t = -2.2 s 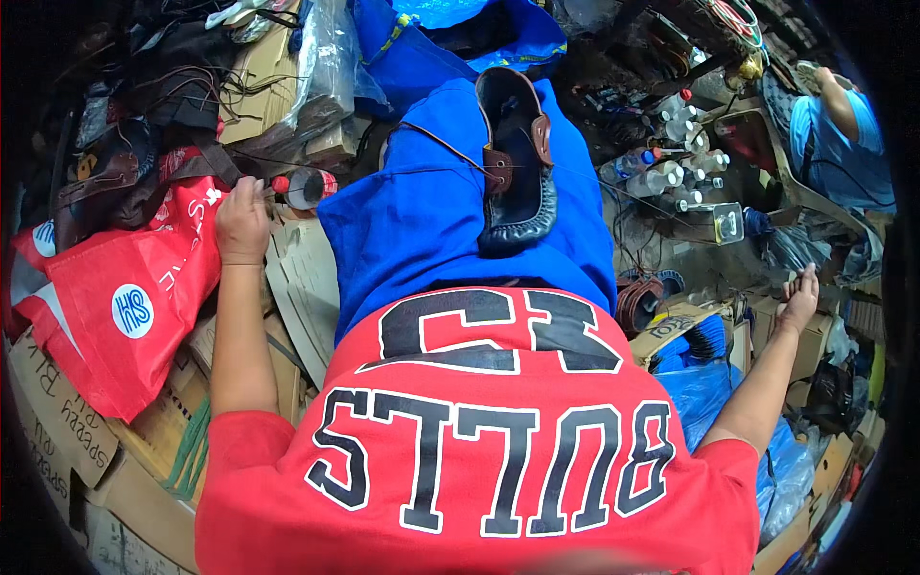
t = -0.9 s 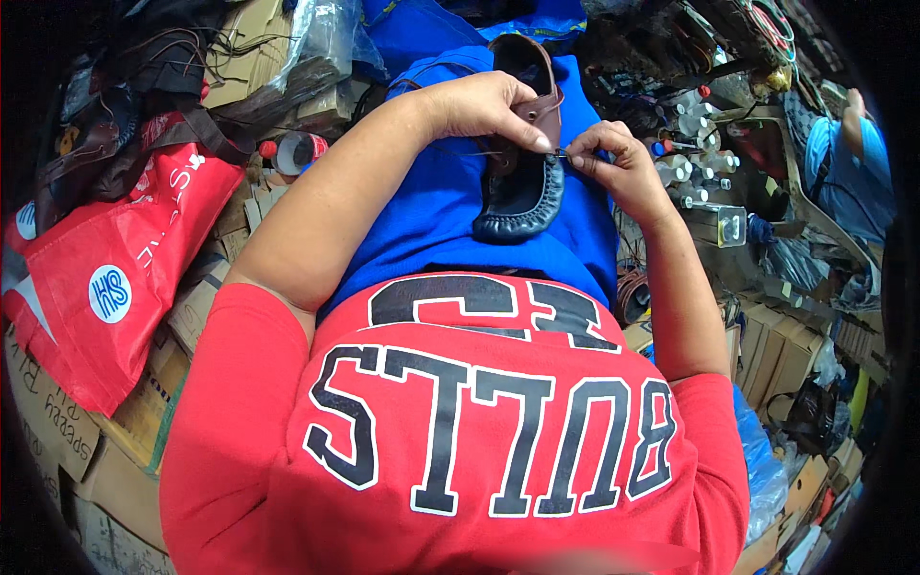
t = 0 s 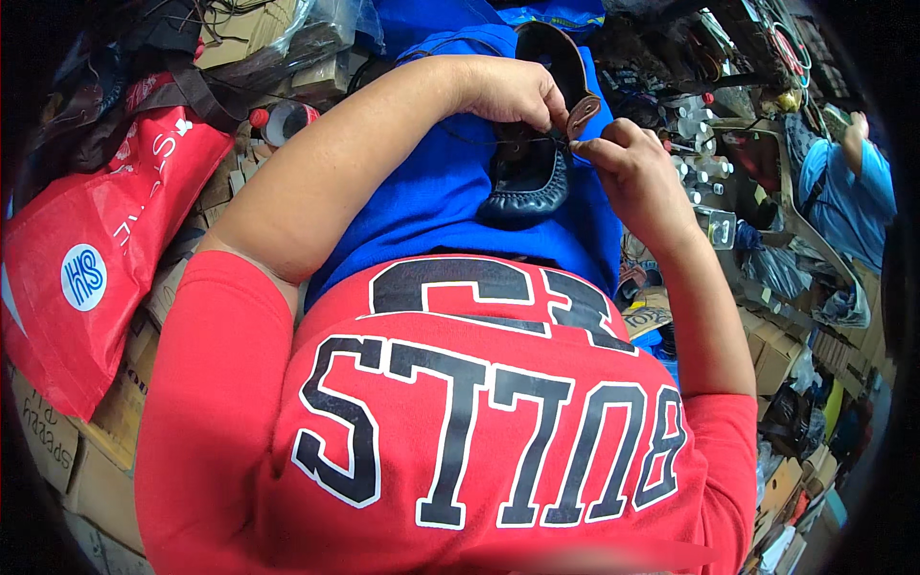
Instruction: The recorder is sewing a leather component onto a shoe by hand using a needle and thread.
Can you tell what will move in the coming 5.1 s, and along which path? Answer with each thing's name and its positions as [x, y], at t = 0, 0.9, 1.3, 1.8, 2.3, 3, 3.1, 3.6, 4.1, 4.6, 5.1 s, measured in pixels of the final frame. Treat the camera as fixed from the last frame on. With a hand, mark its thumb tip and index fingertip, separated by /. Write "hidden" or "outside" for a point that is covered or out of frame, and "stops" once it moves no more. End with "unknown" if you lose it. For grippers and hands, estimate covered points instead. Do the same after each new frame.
sewing needle with thread: [569, 144] hidden hidden hidden hidden hidden hidden hidden [580, 156] [580, 162] [575, 154]
left hand: [544, 135]/[558, 139] [539, 115]/[551, 116] [447, 187]/[465, 148] outside/[491, 18] outside/[382, 30] [553, 93]/[538, 70] [558, 123]/[547, 86] [564, 148]/[559, 127] [518, 118]/[520, 77] [512, 135]/[554, 119] [506, 132]/[547, 119]
right hand: [607, 163]/[583, 149] [578, 144]/[566, 138] [683, 170]/[663, 165] [606, 225]/[622, 252] [620, 248]/[633, 269] [672, 163]/[655, 147] [628, 148]/[619, 134] [563, 172]/[568, 165] [603, 183]/[597, 163] [600, 176]/[595, 128] [605, 176]/[594, 154]

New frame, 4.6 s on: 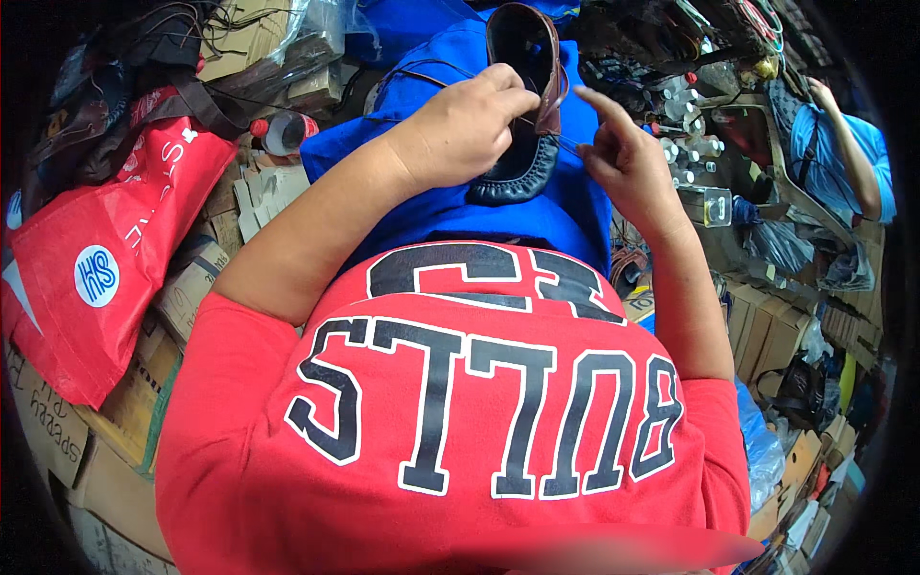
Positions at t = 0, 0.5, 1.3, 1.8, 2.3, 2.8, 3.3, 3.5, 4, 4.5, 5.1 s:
sewing needle with thread: hidden hidden hidden hidden [547, 106] [543, 124] [545, 125] [545, 125] hidden hidden [511, 119]
left hand: [497, 122]/[535, 103] [492, 120]/[529, 105] [497, 123]/[538, 113] [504, 127]/[544, 117] [501, 109]/[548, 95] [512, 114]/[525, 107] [518, 117]/[530, 112] [518, 119]/[529, 116] [521, 121]/[535, 117] [517, 121]/[532, 117] [490, 110]/[504, 104]
right hand: [585, 154]/[576, 109] [591, 154]/[577, 134] [590, 151]/[577, 135] [583, 152]/[571, 122] [580, 156]/[575, 107] [576, 142]/[585, 113] [584, 145]/[585, 114] [583, 146]/[583, 115] [575, 148]/[577, 105] [569, 148]/[558, 129] [579, 133]/[536, 101]

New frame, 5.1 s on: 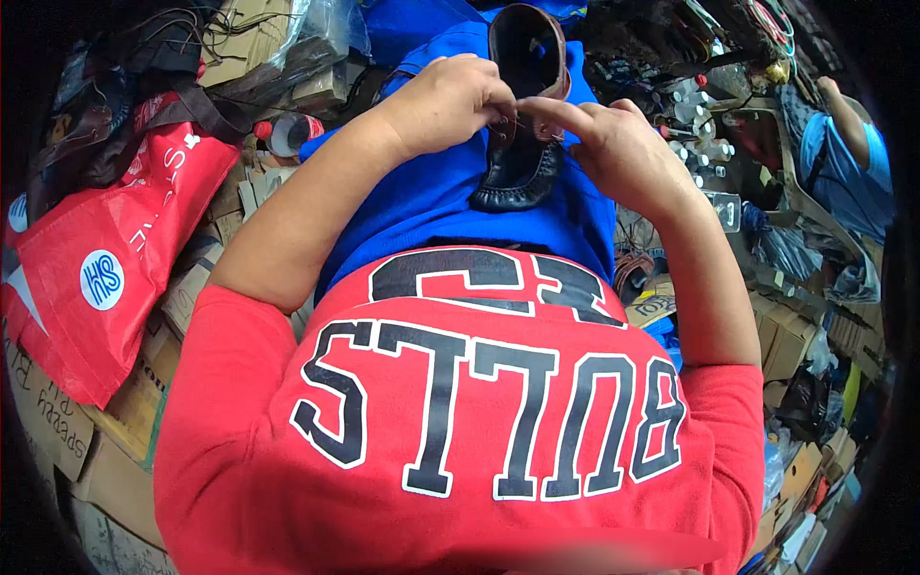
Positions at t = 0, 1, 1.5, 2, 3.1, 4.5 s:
black and brown leather shoe: [523, 126] [533, 133] [528, 134] [529, 122] [523, 111] [508, 112]
sewing needle with thread: [513, 124] [547, 131] hidden hidden hidden hidden
left hand: [491, 114]/[506, 108] [526, 119]/[530, 118] [520, 126]/[539, 123] [532, 135]/[537, 113] [494, 131]/[506, 133] [169, 125]/[149, 149]
right hand: [583, 138]/[538, 105] [591, 148]/[589, 136] [576, 158]/[571, 135] [563, 152]/[560, 136] [578, 148]/[565, 144] [704, 201]/[712, 214]

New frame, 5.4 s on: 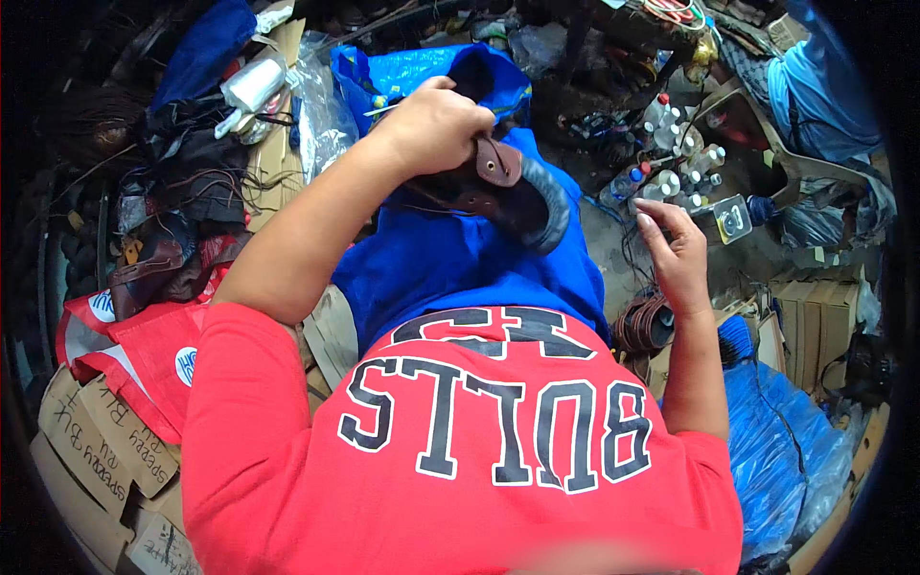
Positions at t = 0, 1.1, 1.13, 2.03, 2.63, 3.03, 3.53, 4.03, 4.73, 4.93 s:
black and brown leather shoe: [489, 184] [381, 150] [377, 150] [436, 233] [435, 238] [426, 246] [427, 248] [425, 245] [424, 246] [433, 243]
sewing needle with thread: hidden [466, 174] [480, 179] hidden hidden [405, 195] [409, 194] [407, 195] [415, 191] [423, 191]
left hand: [467, 143]/[477, 137] [341, 146]/[332, 124] [331, 144]/[322, 125] [394, 192]/[400, 187] [392, 195]/[397, 192] [391, 193]/[395, 192] [390, 194]/[391, 192] [391, 192]/[397, 188] [399, 187]/[408, 186] [406, 189]/[413, 188]
right hand: [639, 221]/[637, 205] [491, 183]/[480, 193] [508, 191]/[500, 202] [813, 203]/[800, 185] [577, 133]/[560, 109] [430, 205]/[416, 194] [432, 199]/[421, 189] [421, 201]/[408, 188] [440, 200]/[417, 196] [443, 195]/[427, 195]

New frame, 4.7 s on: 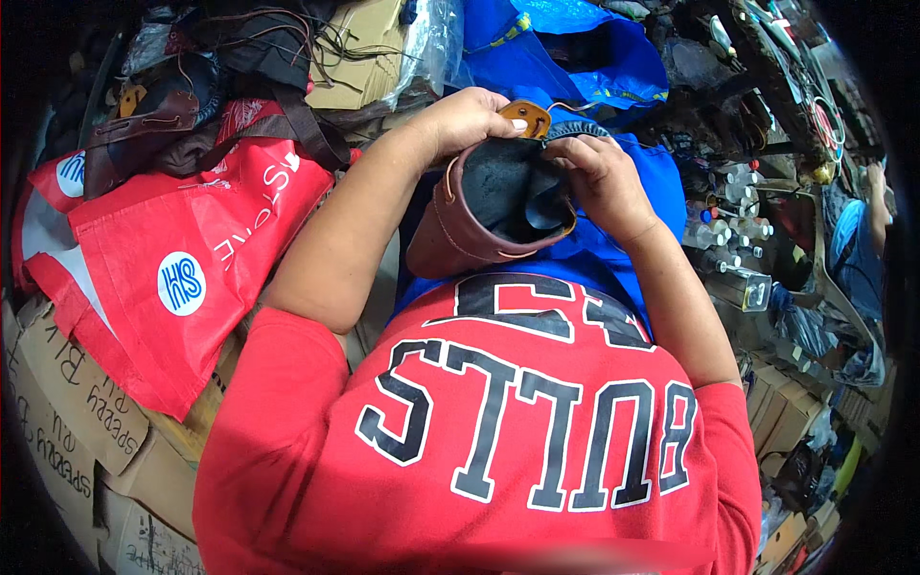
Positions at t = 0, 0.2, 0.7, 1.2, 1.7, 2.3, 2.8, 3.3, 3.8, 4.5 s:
black and brown leather shoe: [500, 194] [510, 195] [523, 199] [575, 191] [576, 183] [578, 185] [587, 179] [576, 180] [549, 183] [521, 194]
left hand: [524, 128]/[528, 131] [530, 134]/[531, 134] [540, 140]/[537, 126] [556, 180]/[588, 146] [556, 177]/[579, 145] [560, 177]/[582, 147] [565, 182]/[589, 150] [559, 171]/[576, 139] [535, 142]/[547, 110] [525, 134]/[530, 121]
right hand: [567, 166]/[547, 151] [569, 162]/[556, 154] [575, 153]/[576, 140] [598, 167]/[592, 147] [599, 168]/[595, 153] [611, 176]/[601, 154] [599, 167]/[594, 144] [595, 166]/[592, 152] [580, 146]/[579, 132] [560, 153]/[563, 141]

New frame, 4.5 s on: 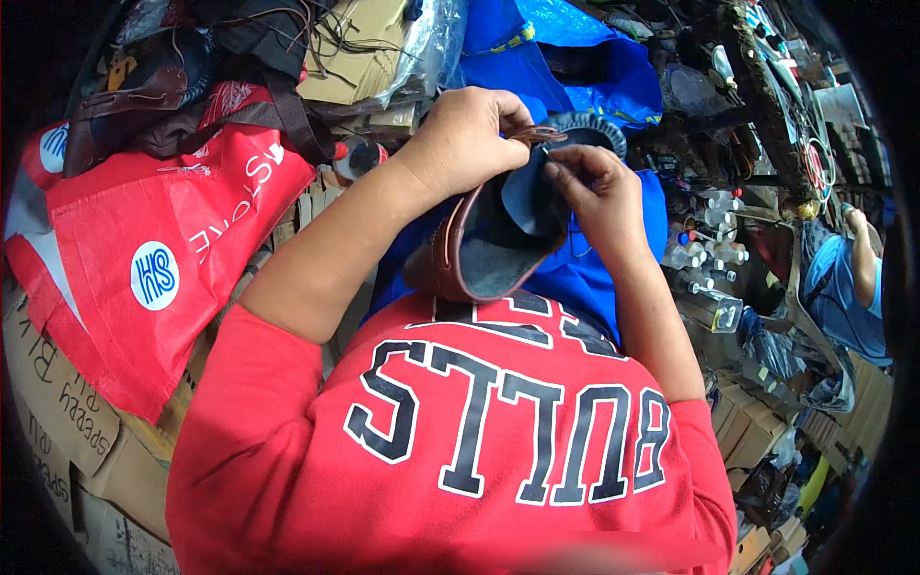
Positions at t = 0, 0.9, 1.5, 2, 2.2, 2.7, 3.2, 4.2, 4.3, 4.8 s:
black and brown leather shoe: [507, 208] [522, 209] [521, 203] [520, 203] [521, 201] [517, 213] [514, 199] [525, 217] [531, 216] [582, 196]
left hand: [519, 148]/[525, 136] [526, 150]/[534, 132] [521, 140]/[524, 127] [524, 145]/[522, 138] [525, 146]/[524, 137] [532, 161]/[530, 135] [535, 150]/[544, 143] [543, 158]/[542, 143] [552, 156]/[555, 137] [575, 181]/[592, 149]
right hand: [551, 170]/[555, 159] [555, 172]/[558, 165] [565, 185]/[564, 183] [555, 172]/[557, 170] [556, 172]/[557, 169] [564, 177]/[542, 147] [577, 175]/[560, 157] [573, 176]/[570, 158] [580, 170]/[589, 154] [600, 175]/[599, 163]

